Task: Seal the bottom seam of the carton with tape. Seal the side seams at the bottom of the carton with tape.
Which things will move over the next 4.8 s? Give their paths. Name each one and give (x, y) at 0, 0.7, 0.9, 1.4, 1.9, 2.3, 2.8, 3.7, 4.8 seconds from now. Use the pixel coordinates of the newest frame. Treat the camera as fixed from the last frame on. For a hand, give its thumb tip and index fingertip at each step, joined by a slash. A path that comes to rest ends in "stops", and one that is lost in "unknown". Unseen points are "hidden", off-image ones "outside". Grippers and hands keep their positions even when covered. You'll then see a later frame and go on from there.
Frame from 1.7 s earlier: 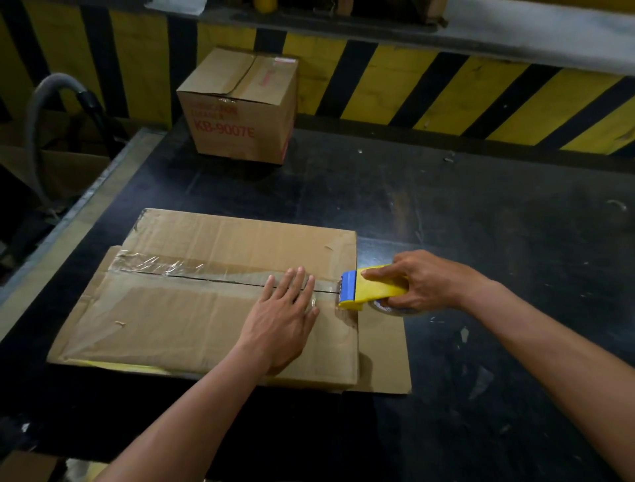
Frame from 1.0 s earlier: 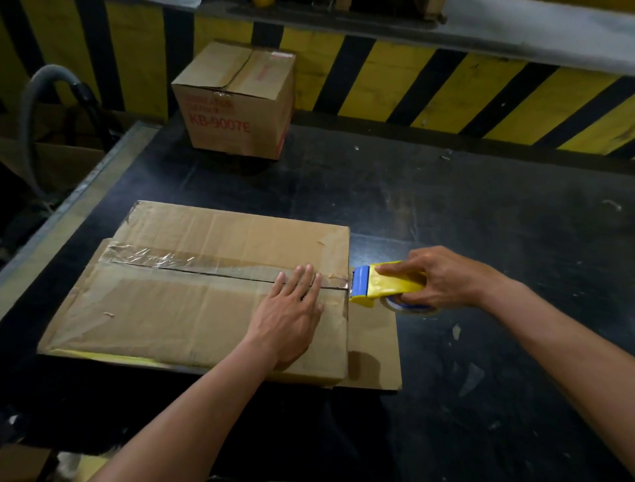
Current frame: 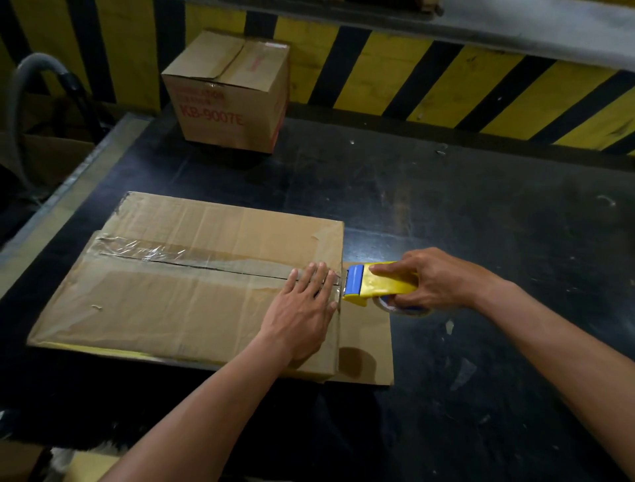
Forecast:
yellow and blue tape dispenser: (379, 283) (380, 285) (381, 284) (394, 287) (372, 290) (368, 288) (384, 279) (316, 277) (298, 249)
left hand: (334, 299)/(331, 267) (331, 299)/(331, 267) (332, 299)/(331, 266) (331, 297)/(331, 266) (333, 300)/(333, 266) (334, 300)/(332, 267) (333, 297)/(332, 266) (292, 249)/(308, 235) (301, 231)/(311, 231)
right hand: (386, 297)/(366, 262) (391, 302)/(374, 265) (394, 302)/(375, 264) (403, 303)/(385, 267) (374, 293)/(361, 266) (357, 293)/(351, 273) (375, 281)/(376, 261) (306, 287)/(335, 257) (288, 263)/(323, 231)

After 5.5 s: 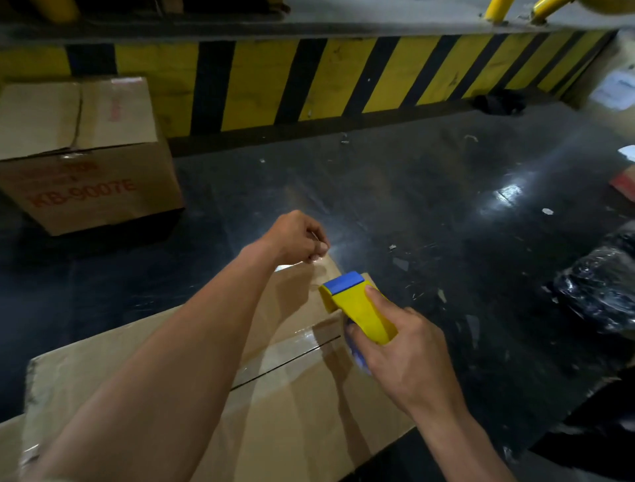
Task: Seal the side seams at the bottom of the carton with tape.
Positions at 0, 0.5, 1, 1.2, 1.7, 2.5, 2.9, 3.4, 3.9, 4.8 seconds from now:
left hand: (320, 250)/(322, 251) (317, 251)/(320, 250) (318, 242)/(323, 245) (319, 247)/(324, 249) (322, 251)/(324, 250) (321, 249)/(320, 250) (321, 250)/(321, 252) (319, 249)/(320, 252) (322, 251)/(322, 253) (327, 252)/(312, 243)

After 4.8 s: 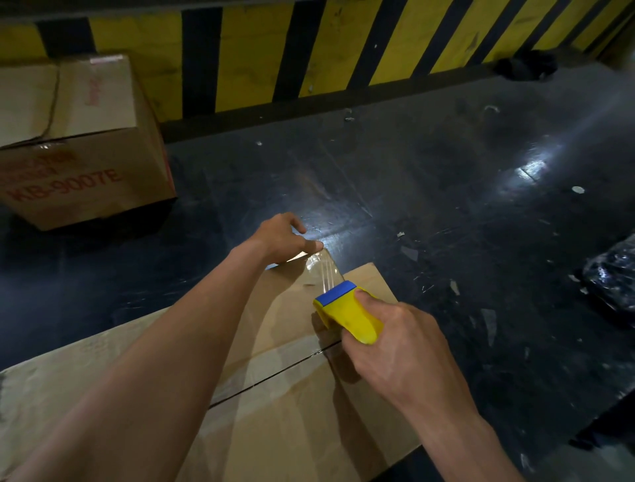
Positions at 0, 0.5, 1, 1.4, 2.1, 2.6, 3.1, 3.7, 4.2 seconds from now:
yellow and blue tape dispenser: (348, 312) (346, 313) (347, 313) (374, 353) (376, 372) (393, 407) (429, 448) (435, 456) (443, 458)
left hand: (323, 245)/(306, 235) (316, 253)/(322, 246) (317, 267)/(327, 245) (316, 266)/(328, 246) (340, 301)/(345, 268) (349, 312)/(346, 269) (362, 336)/(362, 295) (363, 334)/(364, 291) (361, 332)/(358, 286)
right hand: (342, 324)/(352, 289) (337, 322)/(354, 282) (338, 323)/(352, 279) (368, 360)/(380, 309) (372, 378)/(385, 339) (388, 417)/(402, 368) (418, 456)/(426, 403) (429, 473)/(442, 393) (437, 476)/(450, 397)

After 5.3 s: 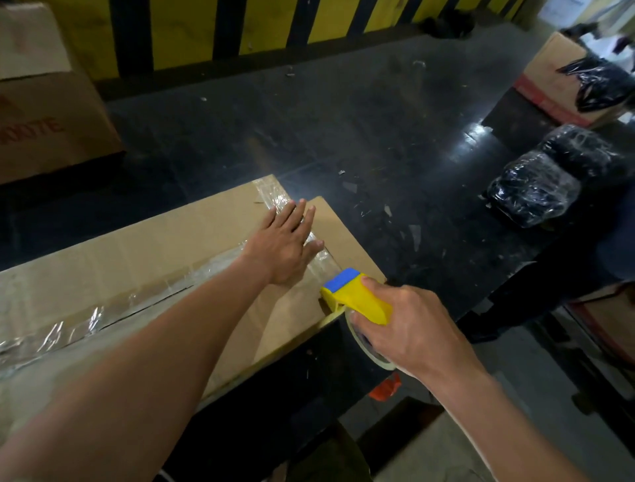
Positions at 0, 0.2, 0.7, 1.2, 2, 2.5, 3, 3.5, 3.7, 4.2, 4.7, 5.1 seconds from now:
yellow and blue tape dispenser: (357, 301) (358, 310) (366, 318) (374, 344) (369, 336) (367, 338) (275, 295) (80, 323) (84, 332) (42, 340) outside outside
left hand: (321, 239)/(311, 205) (324, 241)/(311, 205) (342, 269)/(325, 227) (351, 282)/(325, 227) (350, 283)/(324, 226) (352, 281)/(325, 225) (192, 265)/(184, 236) (48, 313)/(25, 276) (51, 328)/(22, 289) outside/(24, 322) outside/(15, 287) outside/(28, 291)
right hand: (354, 306)/(363, 274) (357, 324)/(367, 288) (363, 334)/(372, 294) (368, 359)/(377, 315) (366, 333)/(372, 322) (367, 341)/(365, 329) (264, 306)/(277, 253) (61, 335)/(87, 278) (74, 343)/(84, 291) (33, 363)/(45, 292) outside outside

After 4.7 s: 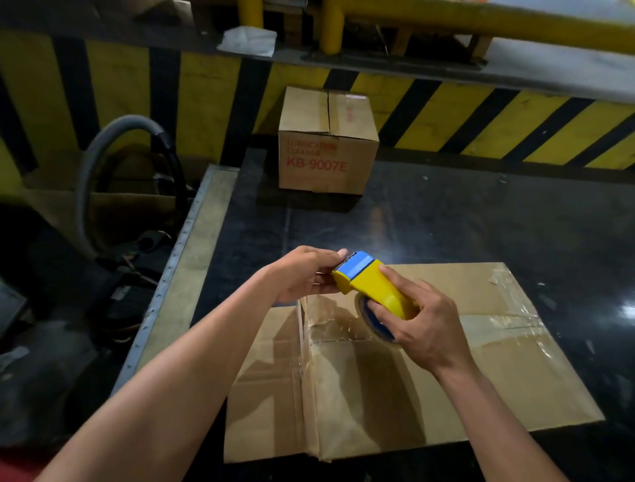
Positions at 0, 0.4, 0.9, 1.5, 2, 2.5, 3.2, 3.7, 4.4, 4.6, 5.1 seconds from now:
yellow and blue tape dispenser: (374, 286) (379, 286) (354, 303) (332, 299) (332, 299) (331, 305) (329, 307) (329, 309) (340, 346) (341, 353) (340, 354)
left hand: (346, 253)/(351, 265) (345, 267)/(352, 271) (324, 251)/(326, 255) (317, 258)/(320, 255) (317, 256)/(317, 257) (317, 258)/(317, 260) (316, 265)/(317, 265) (319, 264)/(321, 265) (320, 277)/(323, 271) (321, 279)/(324, 274) (331, 296)/(321, 280)
right hand: (371, 303)/(385, 260) (378, 302)/(391, 259) (344, 314)/(369, 273) (320, 305)/(344, 273) (322, 305)/(345, 268) (319, 311)/(343, 275) (317, 310)/(340, 278) (319, 309)/(340, 277) (333, 350)/(355, 306) (335, 352)/(354, 315) (330, 357)/(354, 323)

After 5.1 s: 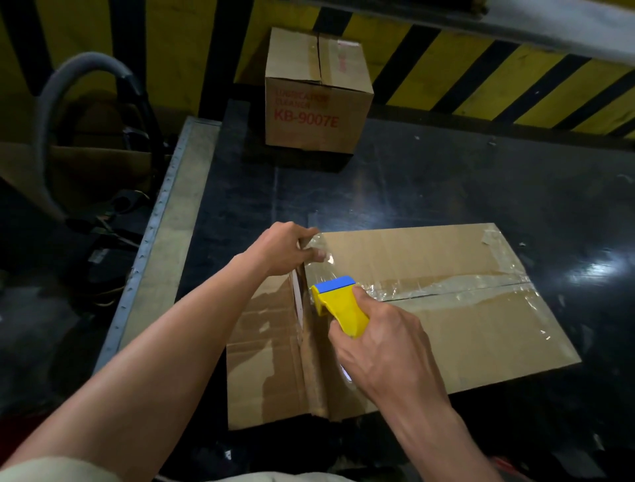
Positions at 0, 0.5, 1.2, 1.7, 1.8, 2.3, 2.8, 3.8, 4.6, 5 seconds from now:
yellow and blue tape dispenser: (341, 306) (347, 298) (345, 325) (346, 333) (347, 332) (356, 321) (360, 316) (351, 350) (369, 393) (385, 443)
left hand: (326, 254)/(315, 238) (319, 246)/(315, 243) (317, 246)/(323, 243) (332, 261)/(320, 239) (333, 260)/(321, 240) (328, 252)/(325, 240) (309, 257)/(319, 245) (333, 264)/(326, 250) (351, 293)/(340, 255) (354, 293)/(341, 252)
right hand: (332, 308)/(354, 276) (338, 289)/(366, 258) (337, 331)/(358, 291) (336, 336)/(353, 313) (337, 333)/(356, 311) (348, 316)/(371, 285) (351, 314)/(379, 269) (345, 356)/(368, 311) (366, 410)/(382, 351) (378, 464)/(402, 387)

